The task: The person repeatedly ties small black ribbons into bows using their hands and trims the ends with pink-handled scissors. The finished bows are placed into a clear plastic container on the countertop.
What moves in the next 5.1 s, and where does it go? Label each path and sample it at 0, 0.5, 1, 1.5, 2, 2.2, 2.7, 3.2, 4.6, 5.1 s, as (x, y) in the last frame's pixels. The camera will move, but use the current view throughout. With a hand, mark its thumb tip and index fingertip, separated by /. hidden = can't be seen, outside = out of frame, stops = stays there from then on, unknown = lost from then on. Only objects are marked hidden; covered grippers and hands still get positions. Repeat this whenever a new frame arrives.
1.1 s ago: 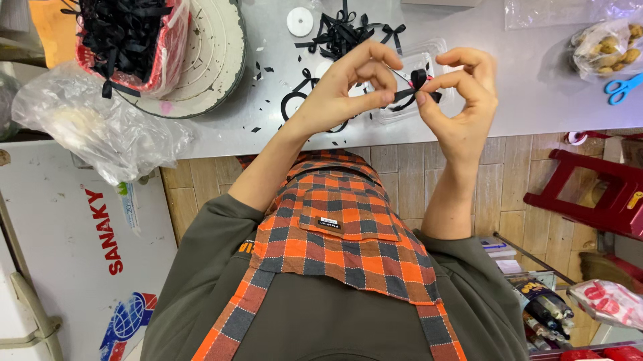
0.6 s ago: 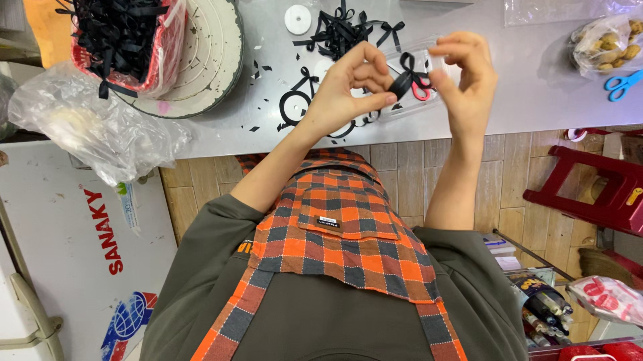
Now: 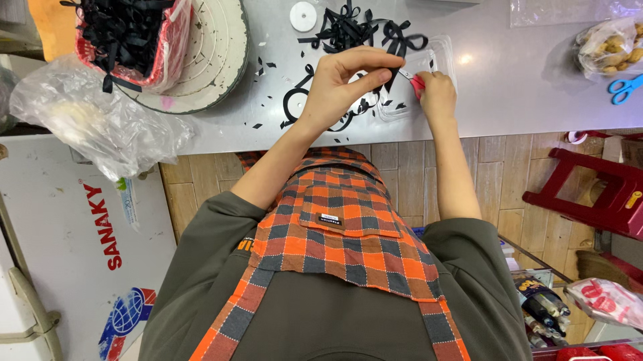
pink-handled scissors: (415, 84) (413, 80) (392, 115) (390, 111) (411, 92) (402, 85) (396, 87) stops
small black ribbon bow: (401, 42) (383, 31) (382, 38) (383, 36) (354, 35) hidden hidden hidden hidden hidden
long black ribbon strip: (344, 124) (335, 130) (329, 133) (331, 139) (331, 139) (331, 139) (409, 57) (390, 70) (385, 78) (401, 71)
left hand: (386, 78)/(397, 62) (370, 85)/(382, 44) (364, 100)/(379, 59) (359, 99)/(374, 61) (335, 73)/(324, 47) (349, 74)/(343, 43) (388, 74)/(391, 52) (362, 70)/(375, 65) (373, 92)/(385, 75) (384, 85)/(393, 69)
right hand: (421, 90)/(419, 77) (419, 92)/(420, 74) (397, 144)/(383, 112) (389, 137)/(385, 109) (416, 102)/(423, 93) (394, 91)/(400, 82) (392, 68)/(399, 78) (443, 59)/(441, 46) (407, 88)/(410, 73) (410, 77)/(406, 73)

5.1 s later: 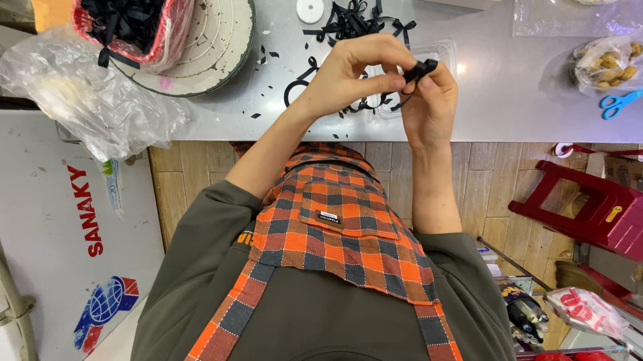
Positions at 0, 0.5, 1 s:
long black ribbon strip: (418, 72) (409, 90) (407, 92)
left hand: (401, 85)/(412, 69) (399, 101)/(413, 83) (399, 104)/(417, 81)
right hand: (424, 79)/(420, 75) (414, 97)/(406, 92) (409, 95)/(407, 87)

